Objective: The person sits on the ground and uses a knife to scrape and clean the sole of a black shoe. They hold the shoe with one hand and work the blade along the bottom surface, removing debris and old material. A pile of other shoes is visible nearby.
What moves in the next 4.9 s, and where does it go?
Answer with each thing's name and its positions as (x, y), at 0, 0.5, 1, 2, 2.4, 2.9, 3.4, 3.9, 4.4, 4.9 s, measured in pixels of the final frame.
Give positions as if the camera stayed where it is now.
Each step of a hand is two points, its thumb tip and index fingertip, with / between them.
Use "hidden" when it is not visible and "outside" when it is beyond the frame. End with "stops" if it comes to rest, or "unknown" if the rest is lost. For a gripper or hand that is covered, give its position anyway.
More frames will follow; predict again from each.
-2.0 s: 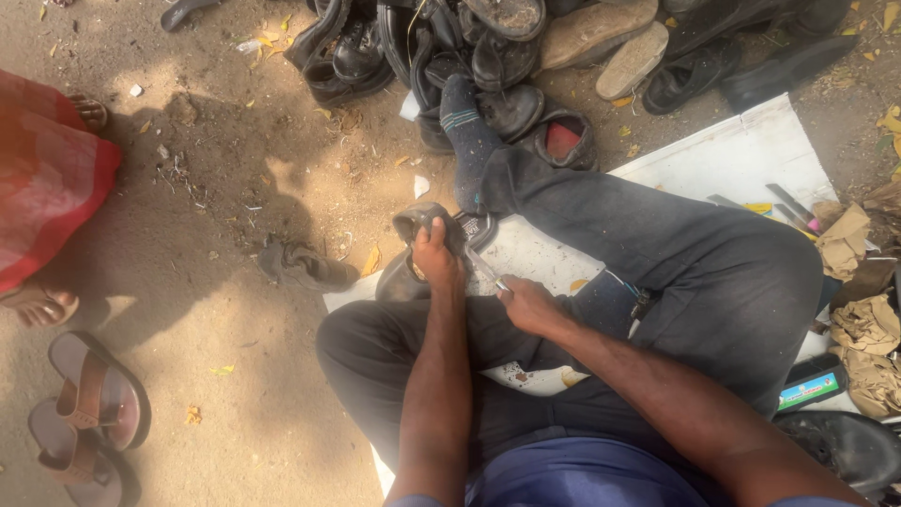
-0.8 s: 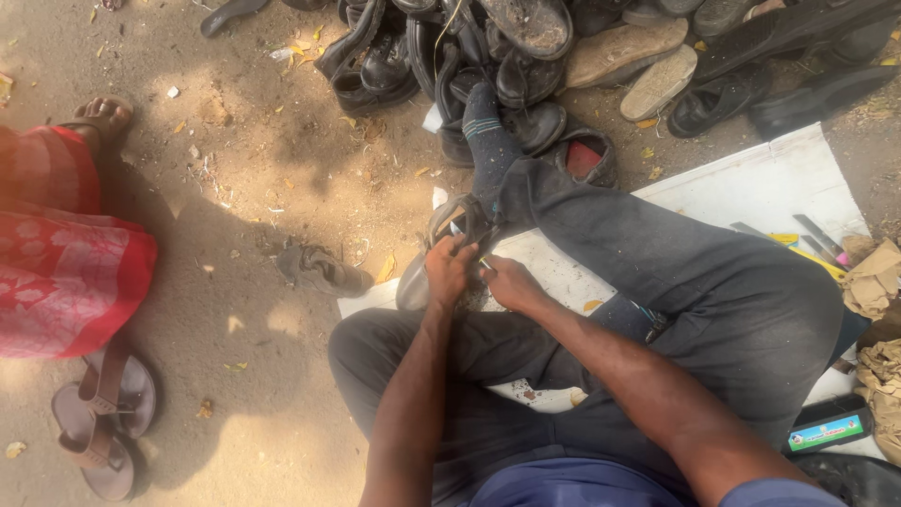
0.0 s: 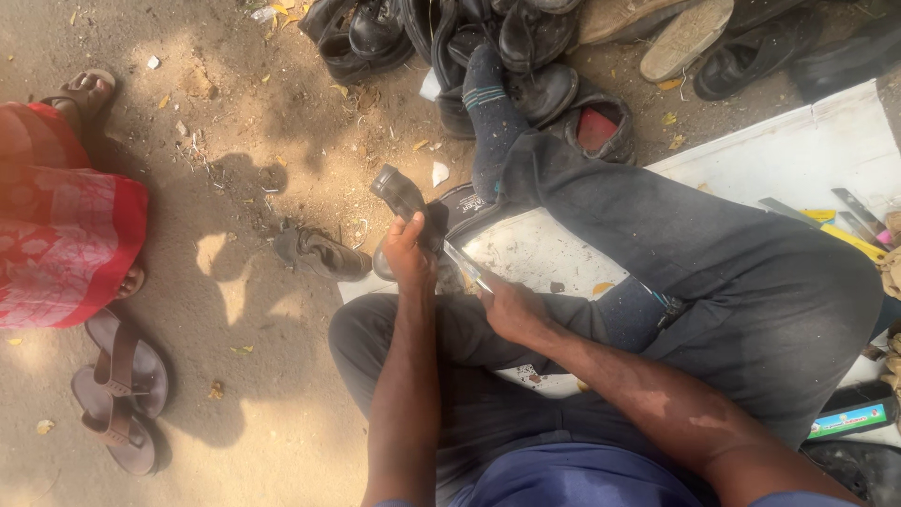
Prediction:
knife: (469, 268) (505, 226) (491, 243) (485, 304) (493, 286) (477, 339) (524, 292) (540, 274) (519, 284) (507, 306)
worn black shoe (upper): (410, 218) (449, 209) (457, 213) (454, 224) (454, 211) (435, 231) (428, 231) (454, 230) (448, 234) (450, 237)
black stitched shoe sole: (459, 218) hidden hidden (476, 254) (482, 241) (476, 250) (481, 237) (501, 235) (500, 241) (505, 267)
crumpled brown paper wad: hidden hidden hidden hidden hidden hidden (471, 273) (515, 274) (494, 251) (499, 248)
left hand: (417, 217)/(418, 207) (472, 192)/(468, 201) (480, 248)/(467, 248) (468, 238)/(469, 229) (461, 224)/(462, 214) (435, 216)/(435, 207) (443, 297)/(469, 272) (502, 278)/(501, 273) (488, 277)/(490, 252) (498, 269)/(484, 243)
right hand: (482, 294)/(483, 278) (521, 259)/(525, 252) (493, 251)/(496, 246) (486, 323)/(491, 322) (494, 292)/(486, 300) (495, 368)/(505, 378) (535, 316)/(545, 329) (549, 307)/(547, 317) (530, 304)/(535, 317) (501, 322)/(507, 325)

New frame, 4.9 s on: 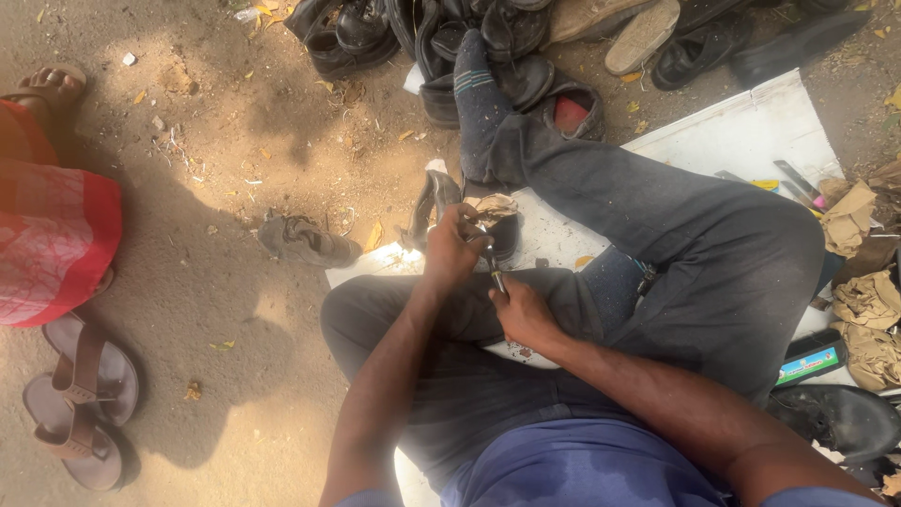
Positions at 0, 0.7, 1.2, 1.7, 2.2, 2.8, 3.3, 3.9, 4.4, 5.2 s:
knife: (497, 276) (494, 261) (460, 201) (472, 226) (521, 256) (508, 196) (517, 245) (511, 236) (497, 235) (506, 212)
worn black shoe (upper): (439, 211) (426, 210) (421, 207) (422, 200) (388, 224) (391, 222) (391, 222) (391, 222) (410, 199) hidden
black stitched shoe sole: (497, 230) (490, 222) (490, 197) (488, 192) (482, 214) (482, 214) (482, 214) (482, 214) (482, 214) (469, 205)
crumpled brown paper wad: (491, 210) (488, 195) (488, 195) (488, 195) (488, 195) (481, 207) (487, 214) (450, 205) (385, 203) hidden
left hand: (488, 240)/(473, 215) (461, 225)/(447, 226) (453, 208)/(445, 212) (449, 205)/(441, 212) (442, 204)/(429, 177) (487, 249)/(461, 196) (468, 213)/(462, 193) (442, 229)/(444, 226) (385, 227)/(379, 229) (485, 220)/(456, 209)
right hand: (492, 291)/(497, 295) (502, 295)/(496, 284) (475, 222)/(478, 219) (479, 235)/(480, 236) (541, 271)/(538, 264) (536, 214)/(521, 211) (534, 256)/(534, 267) (539, 253)/(522, 244) (517, 253)/(510, 241) (528, 242)/(529, 236)

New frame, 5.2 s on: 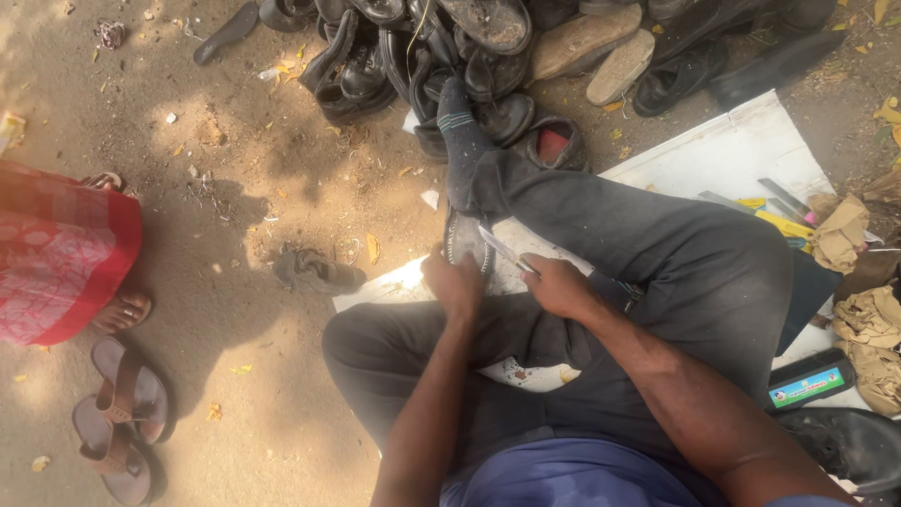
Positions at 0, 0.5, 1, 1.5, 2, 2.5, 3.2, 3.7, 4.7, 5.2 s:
knife: (504, 249) (530, 217) (545, 190) (509, 226) (502, 244) (502, 247) (502, 248) (486, 248) (490, 245) (486, 259)
black stitched shoe sole: (467, 242) (451, 266) hidden hidden hidden hidden hidden hidden hidden hidden
dusty grey lace-up shoe: (318, 272) (318, 272) (318, 272) (325, 264) (390, 248) (422, 239) (437, 229) (445, 223) (454, 233) (452, 243)
left hand: (482, 257)/(455, 246) (427, 283)/(425, 297) outside (332, 273)/(326, 254) (377, 231)/(365, 225) (430, 255)/(398, 209) (460, 241)/(431, 227) (459, 236)/(432, 225) (472, 219)/(449, 230) (472, 222)/(449, 232)
right hand: (525, 278)/(527, 273) (549, 253)/(543, 228) (557, 230)/(552, 208) (530, 256)/(523, 238) (519, 269)/(511, 253) (520, 272)/(515, 255) (518, 264)/(517, 258) (497, 261)/(499, 271) (496, 258)/(493, 259) (495, 277)/(491, 272)

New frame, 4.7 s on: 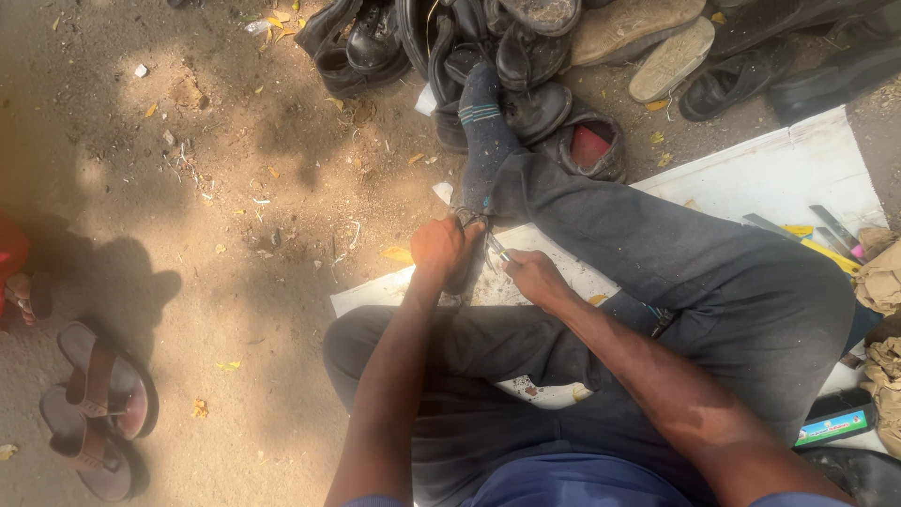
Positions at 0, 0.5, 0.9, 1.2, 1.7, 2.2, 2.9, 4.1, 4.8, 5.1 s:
knife: (498, 249) (494, 263) (494, 285) (485, 287) (488, 318) (500, 302) (531, 296) (515, 316) (503, 242) (506, 268)
dusty grey lace-up shoe: (465, 242) (463, 253) (465, 262) (464, 257) (471, 262) (474, 262) (503, 253) (507, 267) (463, 262) (461, 262)
left hand: (481, 222)/(454, 230) (482, 224)/(454, 232) (485, 228)/(456, 238) (485, 224)/(457, 234) (483, 218)/(459, 233) (485, 282)/(482, 271) (531, 257)/(527, 262) (509, 272)/(512, 260) (479, 226)/(473, 228) (474, 229)/(471, 232)
right hand: (505, 264)/(501, 264) (503, 284)/(498, 277) (499, 296)/(495, 288) (492, 302)/(491, 302) (492, 331)/(489, 324) (509, 313)/(507, 319) (533, 320)/(536, 327) (516, 334)/(516, 333) (511, 255)/(508, 250) (517, 281)/(517, 278)

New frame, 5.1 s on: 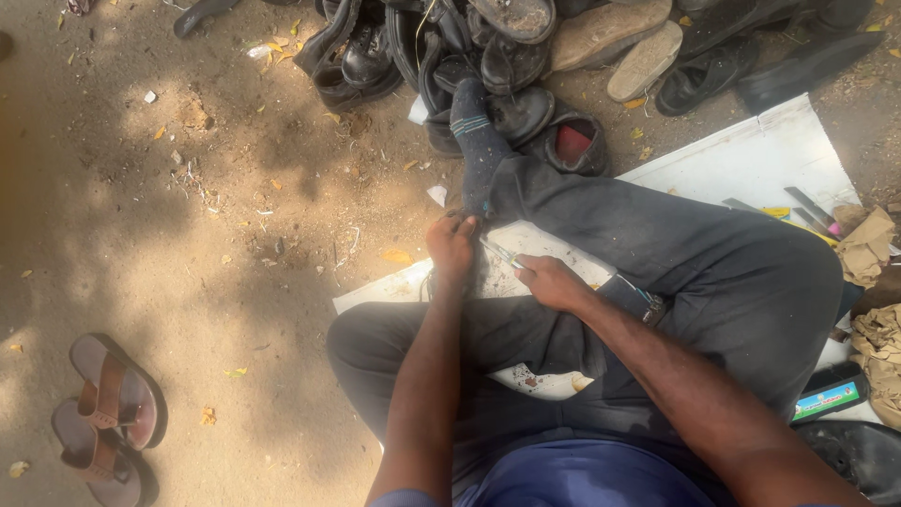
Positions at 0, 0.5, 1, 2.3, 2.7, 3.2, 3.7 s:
knife: (504, 255) (493, 256) (500, 277) (507, 313) (512, 304) (547, 272) (508, 266)
dusty grey lace-up shoe: (460, 246) (464, 248) (461, 242) (477, 247) (487, 242) (474, 234) (484, 246)
left hand: (471, 219)/(468, 221) (461, 218)/(464, 219) (473, 242)/(457, 220) (448, 213)/(446, 209) (443, 213)/(449, 218) (449, 228)/(421, 217) (480, 235)/(458, 217)
right hand: (516, 267)/(515, 264) (504, 269)/(503, 263) (509, 291)/(507, 281) (511, 333)/(513, 318) (514, 329)/(519, 306) (565, 299)/(571, 310) (516, 281)/(518, 275)

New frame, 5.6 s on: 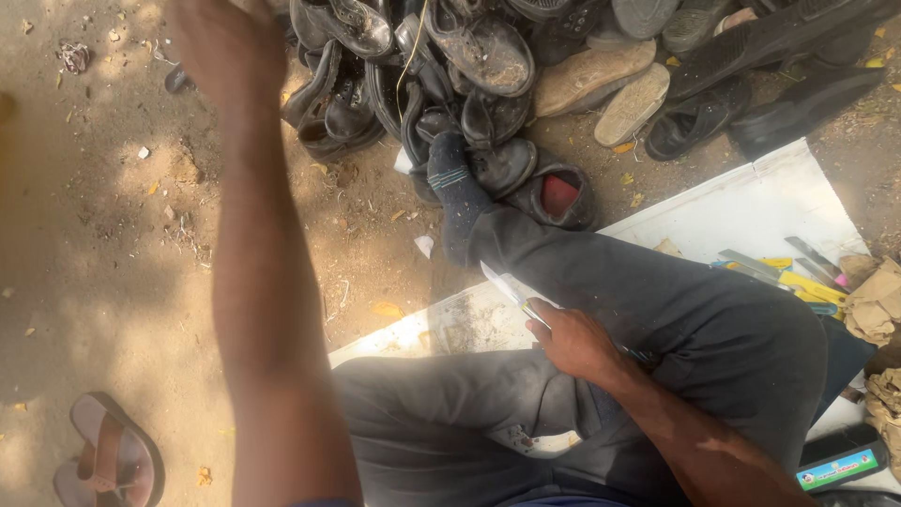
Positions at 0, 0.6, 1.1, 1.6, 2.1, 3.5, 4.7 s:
knife: (515, 299) (496, 308) (494, 335) (498, 337) hidden (494, 349) (501, 340)
small black strap shoe: (418, 130) (374, 172) (399, 247) (400, 269) (478, 327) (452, 311) (393, 286)
right hand: (531, 325)/(534, 304) (515, 335)/(515, 317) (509, 356)/(508, 339) (512, 353)/(513, 330) (510, 315)/(494, 321) (520, 336)/(509, 319) (549, 351)/(545, 353)

